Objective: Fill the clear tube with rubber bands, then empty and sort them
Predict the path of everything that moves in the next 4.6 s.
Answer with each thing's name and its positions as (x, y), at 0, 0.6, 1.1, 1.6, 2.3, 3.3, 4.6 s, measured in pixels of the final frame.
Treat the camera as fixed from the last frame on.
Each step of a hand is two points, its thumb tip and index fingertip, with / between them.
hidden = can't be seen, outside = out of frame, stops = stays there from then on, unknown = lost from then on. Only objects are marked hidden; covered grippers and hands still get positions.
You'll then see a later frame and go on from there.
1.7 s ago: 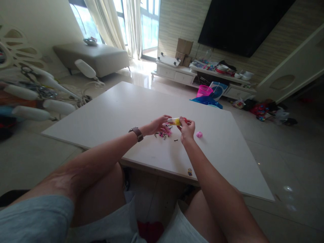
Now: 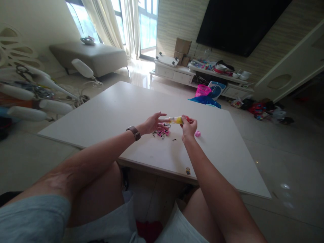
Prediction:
clear plastic tube with rubber bands: (179, 120) (171, 119) (166, 117) stops
left hand: (163, 113)/(167, 116) (169, 128)/(170, 121) (169, 124)/(167, 118) stops
right hand: (182, 114)/(188, 119) (168, 120)/(171, 113) (171, 122)/(173, 113) (169, 120)/(172, 112) (170, 118)/(170, 114) (172, 118)/(173, 119) (171, 125)/(174, 103)

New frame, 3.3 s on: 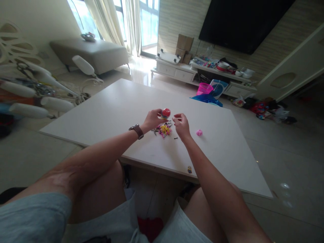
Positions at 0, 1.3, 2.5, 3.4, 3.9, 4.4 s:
clear plastic tube with rubber bands: (166, 114) (166, 115) (164, 115) (165, 115) (160, 110) (158, 110)
left hand: (169, 121)/(166, 115) (168, 121)/(166, 116) (168, 121)/(166, 116) (168, 122)/(166, 116) (164, 117)/(162, 111) (163, 117)/(161, 111)
right hand: (173, 117)/(175, 117) (172, 123)/(176, 100) (171, 127)/(167, 106) (173, 127)/(168, 106) (173, 127)/(168, 107) (173, 127)/(167, 109)

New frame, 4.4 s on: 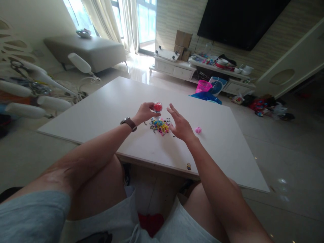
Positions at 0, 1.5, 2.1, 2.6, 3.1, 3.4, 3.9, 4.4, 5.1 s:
clear plastic tube with rubber bands: (157, 109) (157, 107) (160, 107) (162, 108) (167, 116) (177, 112) (176, 113) (175, 113) (173, 115)
left hand: (162, 115)/(160, 110) (161, 113)/(158, 108) (163, 113)/(160, 107) (163, 114)/(161, 107) (169, 122)/(172, 114) (160, 110)/(160, 107) (167, 113)/(168, 107) (164, 111)/(162, 110) (169, 113)/(172, 117)
right hand: (172, 125)/(165, 107) (171, 127)/(164, 111) (171, 125)/(165, 110) (171, 125)/(166, 111) (165, 118)/(170, 110) (179, 110)/(184, 108) (180, 108)/(183, 111) (181, 107)/(185, 112) (178, 108)/(181, 113)

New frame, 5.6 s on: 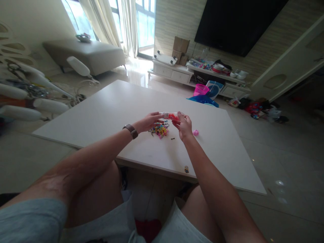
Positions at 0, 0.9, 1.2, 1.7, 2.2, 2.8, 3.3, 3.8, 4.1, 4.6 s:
right hand: (178, 110)/(181, 116) (175, 111)/(178, 117) (175, 111)/(178, 116) (175, 112)/(177, 117) (174, 112)/(177, 118) (172, 113)/(176, 119) (172, 114)/(176, 119) stops

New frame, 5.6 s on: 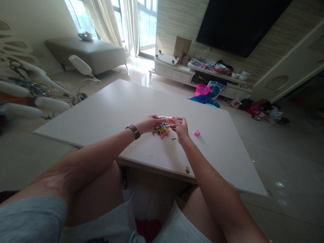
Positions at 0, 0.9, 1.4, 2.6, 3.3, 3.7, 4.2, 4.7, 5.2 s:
clear plastic tube with rubber bands: (169, 120) (169, 120) (171, 119) (173, 118) (165, 114) (163, 113) (169, 117) (174, 115) (173, 115)
left hand: (166, 120)/(162, 120) (167, 119)/(163, 120) (161, 116)/(158, 118) (161, 125)/(163, 121) (168, 120)/(166, 115) (166, 119)/(164, 115) (168, 123)/(168, 114) (167, 115)/(169, 116) (166, 115)/(162, 116)
right hand: (172, 116)/(177, 119) (173, 116)/(177, 120) (174, 116)/(179, 118) (170, 117)/(177, 112) (167, 121)/(173, 113) (169, 123)/(173, 115) (168, 118)/(174, 112) (181, 112)/(184, 115) (179, 112)/(183, 116)

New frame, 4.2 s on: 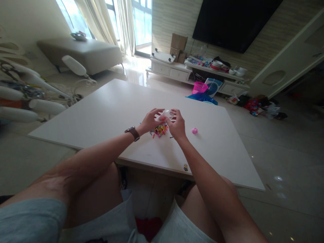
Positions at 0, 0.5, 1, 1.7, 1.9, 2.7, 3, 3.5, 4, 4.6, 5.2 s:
left hand: (165, 121)/(165, 112) (164, 114)/(166, 115) (163, 114)/(159, 115) (164, 113)/(164, 115) (164, 114)/(161, 116) (164, 115)/(162, 116) (164, 116)/(158, 116) (164, 115)/(163, 114) (163, 114)/(159, 115) (163, 114)/(164, 117) (163, 114)/(159, 115)
right hand: (165, 116)/(170, 111) (178, 110)/(181, 113) (176, 110)/(181, 114) (174, 111)/(179, 116) (174, 111)/(179, 115) (174, 111)/(179, 116) (173, 112)/(178, 114) (174, 111)/(179, 114) (172, 111)/(177, 116) (174, 111)/(178, 116) (170, 112)/(177, 115)

